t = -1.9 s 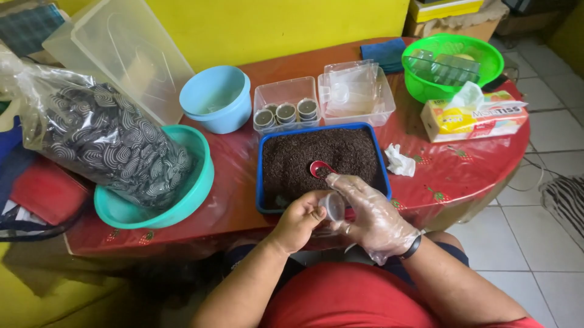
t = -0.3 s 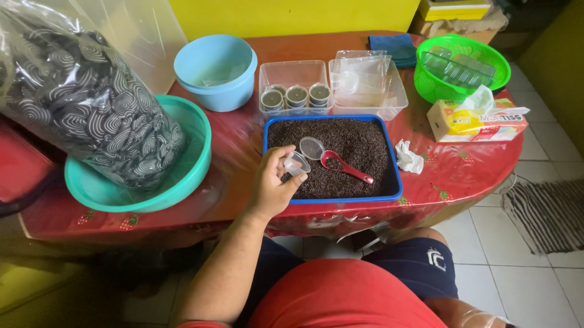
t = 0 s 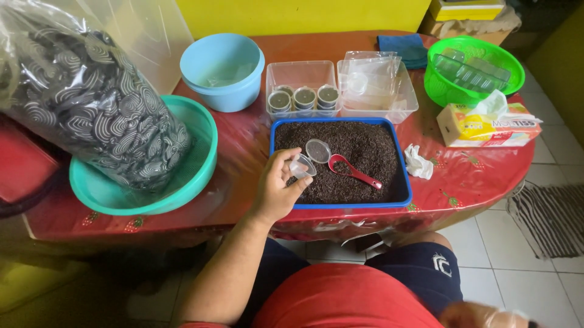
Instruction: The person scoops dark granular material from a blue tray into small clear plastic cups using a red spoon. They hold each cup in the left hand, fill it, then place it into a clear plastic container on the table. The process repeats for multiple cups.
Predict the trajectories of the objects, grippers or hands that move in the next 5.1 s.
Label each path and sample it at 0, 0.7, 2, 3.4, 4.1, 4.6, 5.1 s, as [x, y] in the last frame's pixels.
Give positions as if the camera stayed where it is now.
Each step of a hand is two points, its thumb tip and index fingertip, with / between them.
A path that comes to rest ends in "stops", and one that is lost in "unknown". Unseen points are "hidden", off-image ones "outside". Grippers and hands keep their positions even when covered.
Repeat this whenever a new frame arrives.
small clear plastic cup with hinged lid: [301, 168] [302, 171] [309, 174] stops
red spoon: [352, 171] [340, 151] [348, 126] [349, 128] [344, 71] [348, 119] [357, 132]
left hand: [309, 178]/[299, 151] [311, 183]/[298, 160] [318, 186]/[303, 170] [318, 186]/[312, 164] [319, 191]/[316, 159] [317, 185]/[312, 163] [316, 187]/[312, 158]

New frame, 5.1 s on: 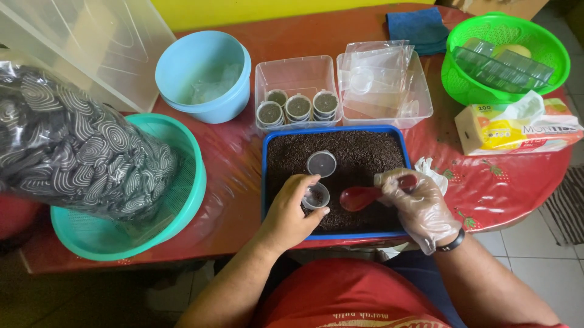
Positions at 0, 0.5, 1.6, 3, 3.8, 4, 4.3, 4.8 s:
small clear plastic cup with hinged lid: [315, 197] [315, 198] [288, 195] [316, 195] [319, 198] stops
red spoon: [371, 194] [385, 185] [360, 196] [364, 201] [366, 208] [363, 203] [369, 196] [379, 201]
left hand: [324, 208]/[318, 177] [325, 209]/[318, 185] [304, 203]/[289, 183] [324, 205]/[316, 176] [326, 211]/[320, 181] stops
right hand: [382, 182]/[378, 179] [396, 187]/[399, 178] [360, 191]/[362, 186] [370, 201]/[367, 196] [371, 206]/[370, 203] [368, 203]/[366, 199] [379, 198]/[377, 189] [385, 201]/[389, 192]

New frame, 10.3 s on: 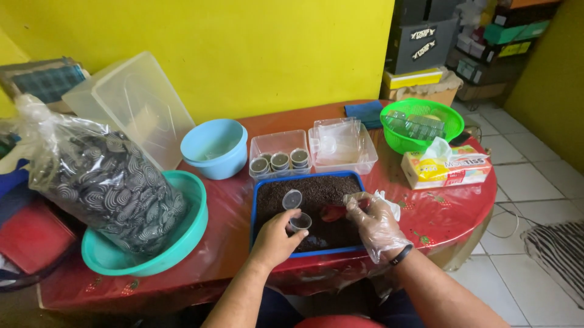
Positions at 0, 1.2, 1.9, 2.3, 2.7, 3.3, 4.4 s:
red spoon: [344, 210] [333, 210] [340, 220] [333, 214] [339, 225] [332, 213] [337, 209]
right hand: [348, 204]/[345, 202] [344, 207]/[343, 201] [344, 214]/[342, 213] [348, 213]/[344, 210] [342, 216]/[340, 216] [346, 214]/[342, 209] [350, 207]/[343, 205]

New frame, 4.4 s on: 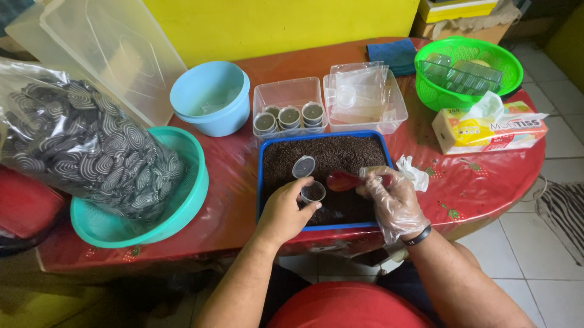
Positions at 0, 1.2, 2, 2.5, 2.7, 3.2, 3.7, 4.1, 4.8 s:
red spoon: [355, 181] [352, 197] [356, 190] [348, 188] [346, 180] [345, 194] [345, 181] [344, 191] [351, 186]
left hand: [317, 206]/[312, 178] [315, 201]/[307, 192] [316, 209]/[305, 198] [314, 206]/[304, 199] [314, 209]/[305, 198] [315, 208]/[305, 188] stops
right hand: [370, 180]/[362, 177] [353, 185]/[346, 187] [368, 178]/[361, 178] [356, 179]/[348, 179] [365, 180]/[355, 175] [352, 182]/[347, 185] [363, 181]/[355, 177] [349, 182]/[344, 184] [366, 176]/[358, 177]

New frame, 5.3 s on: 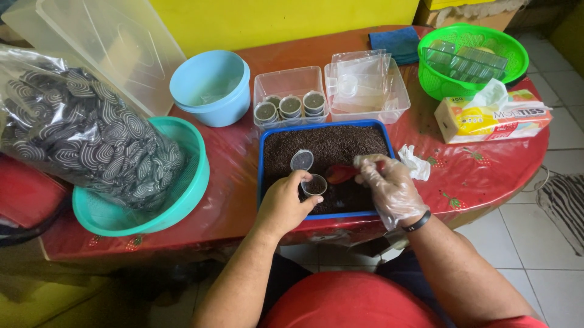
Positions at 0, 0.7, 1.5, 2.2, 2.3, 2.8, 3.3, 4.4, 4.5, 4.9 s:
red spoon: [351, 171] [345, 177] [350, 185] [354, 185] [353, 189] [346, 180] [355, 184] [357, 176] [348, 178] [356, 184]
right hand: [364, 168]/[356, 167] [354, 170]/[348, 170] [358, 177]/[353, 178] [363, 184]/[358, 183] [357, 187]/[354, 185] [366, 190]/[360, 185] [359, 182]/[357, 179] [366, 183]/[365, 180] [362, 189]/[361, 184] [359, 182]/[357, 180]

